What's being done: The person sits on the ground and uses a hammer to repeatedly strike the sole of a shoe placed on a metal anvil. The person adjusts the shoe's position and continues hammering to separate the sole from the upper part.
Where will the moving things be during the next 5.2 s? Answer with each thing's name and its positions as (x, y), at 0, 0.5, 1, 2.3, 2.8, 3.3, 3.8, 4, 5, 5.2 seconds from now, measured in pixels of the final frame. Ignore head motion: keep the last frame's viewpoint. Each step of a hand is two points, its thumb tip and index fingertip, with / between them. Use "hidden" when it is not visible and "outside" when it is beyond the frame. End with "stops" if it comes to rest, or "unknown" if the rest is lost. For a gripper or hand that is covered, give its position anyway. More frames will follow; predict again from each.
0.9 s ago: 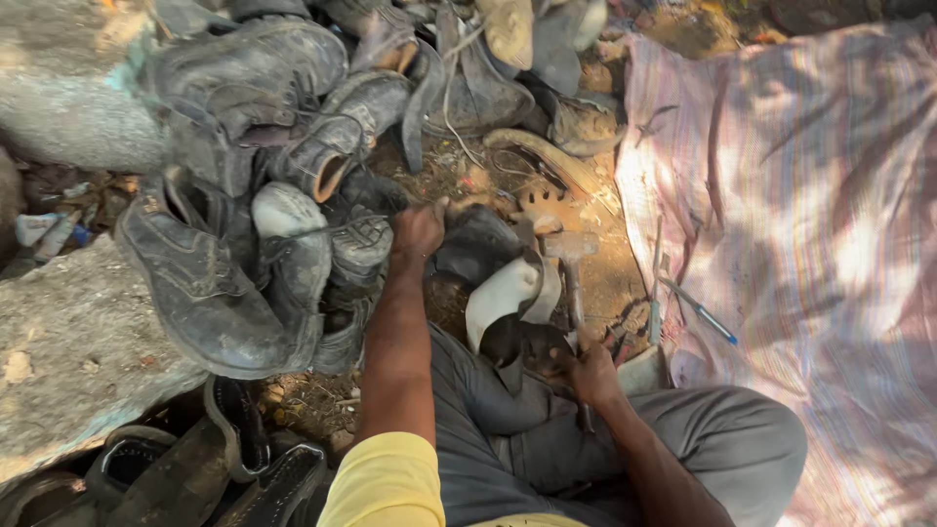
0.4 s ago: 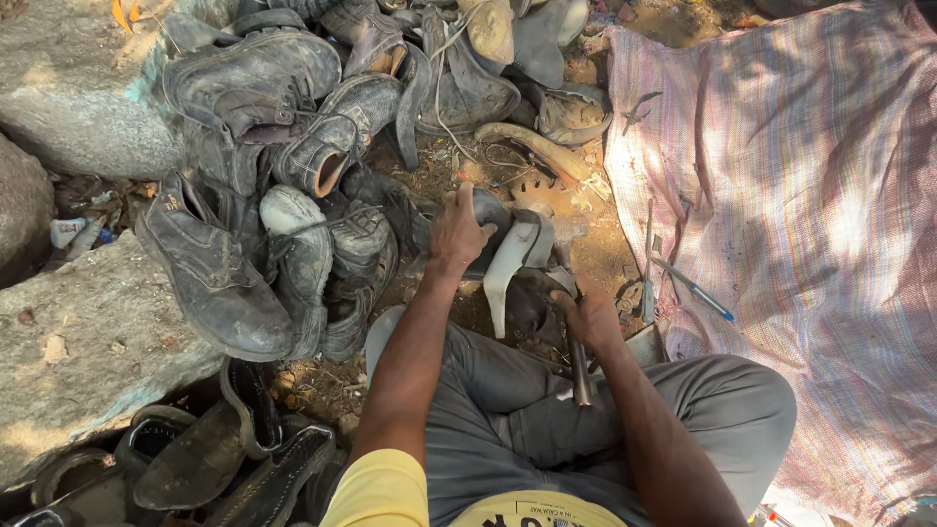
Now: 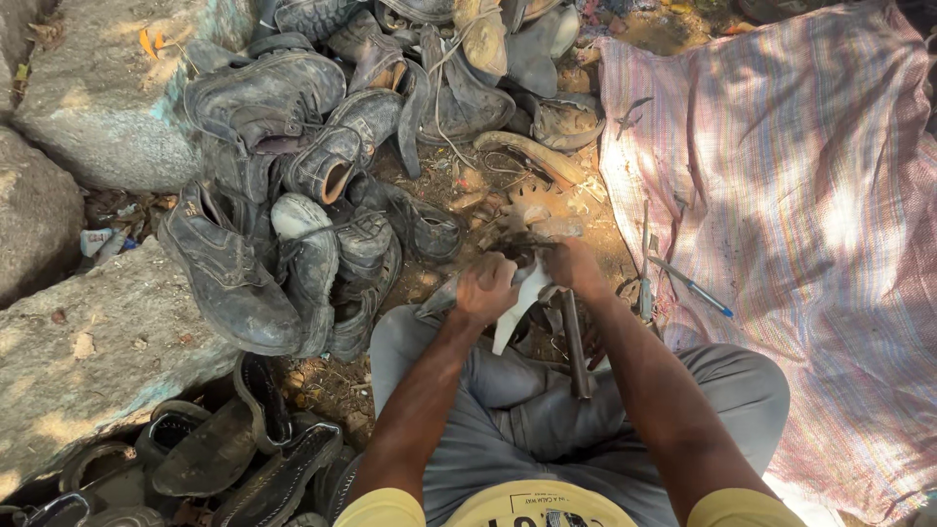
metal hammer: (571, 315) (571, 315) (571, 315) (571, 315) (571, 315) (571, 315) (571, 315) (571, 315) (601, 285) (597, 281)
white saddle-shaped foam pad: (523, 297) (586, 248) (568, 259) hidden hidden hidden hidden hidden hidden hidden
black saddle-shaped cover: (527, 256) (591, 204) (595, 208) (740, 193) (602, 198) outside hidden hidden hidden hidden
dark gray saddle-shaped shell: (451, 293) (407, 200) (524, 202) hidden hidden hidden hidden hidden hidden hidden
dusty gray saddle-shaped piece: (413, 117) (413, 117) (413, 117) (413, 117) (413, 117) (413, 117) (413, 117) (413, 117) (442, 101) (437, 92)
left hand: (520, 274)/(506, 273) (385, 181)/(368, 190) (547, 241)/(550, 214) (672, 107)/(649, 116) (533, 351)/(534, 350) (519, 328)/(517, 329) (527, 339)/(525, 335) (513, 350)/(512, 342) (453, 142)/(414, 140) (445, 133)/(421, 135)
right hand: (544, 246)/(554, 258) (628, 235)/(625, 240) (610, 238)/(607, 243) (803, 201)/(795, 199) (666, 238)/(650, 211) outside (554, 267)/(544, 258) (634, 274)/(634, 270) (597, 285)/(605, 273) (593, 283)/(600, 273)

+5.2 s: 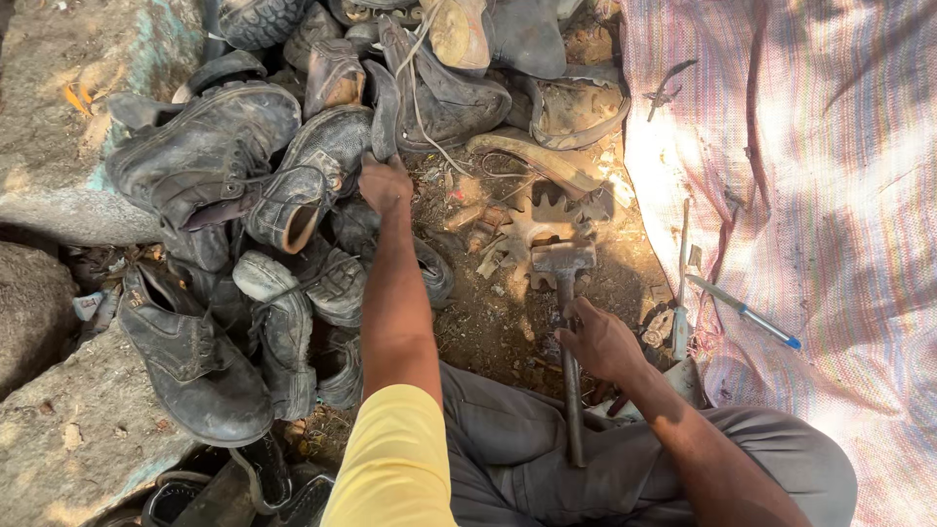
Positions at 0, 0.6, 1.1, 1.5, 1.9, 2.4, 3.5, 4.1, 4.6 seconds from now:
metal hammer: (568, 329) (557, 327) (591, 325) (601, 329) (592, 323) (591, 323) (587, 325) (566, 295) (548, 307)
dusty gray saddle-shaped piece: (382, 114) (490, 261) (489, 264) (484, 272) (480, 277) (475, 223) (454, 234) (490, 203) (493, 207)
left hand: (400, 156)/(375, 160) (518, 304)/(505, 305) (494, 316)/(481, 334) (470, 309)/(465, 316) (443, 319)/(444, 322) (395, 227)/(402, 226) (434, 252)/(417, 238) (473, 251)/(452, 221) (478, 258)/(455, 225)
right hand: (562, 335)/(573, 319) (544, 348)/(571, 325) (584, 331)/(573, 334) (582, 336)/(585, 338) (584, 333)/(575, 336) (578, 327)/(574, 332) (568, 344)/(574, 342) (553, 328)/(565, 342) (545, 310)/(564, 328)

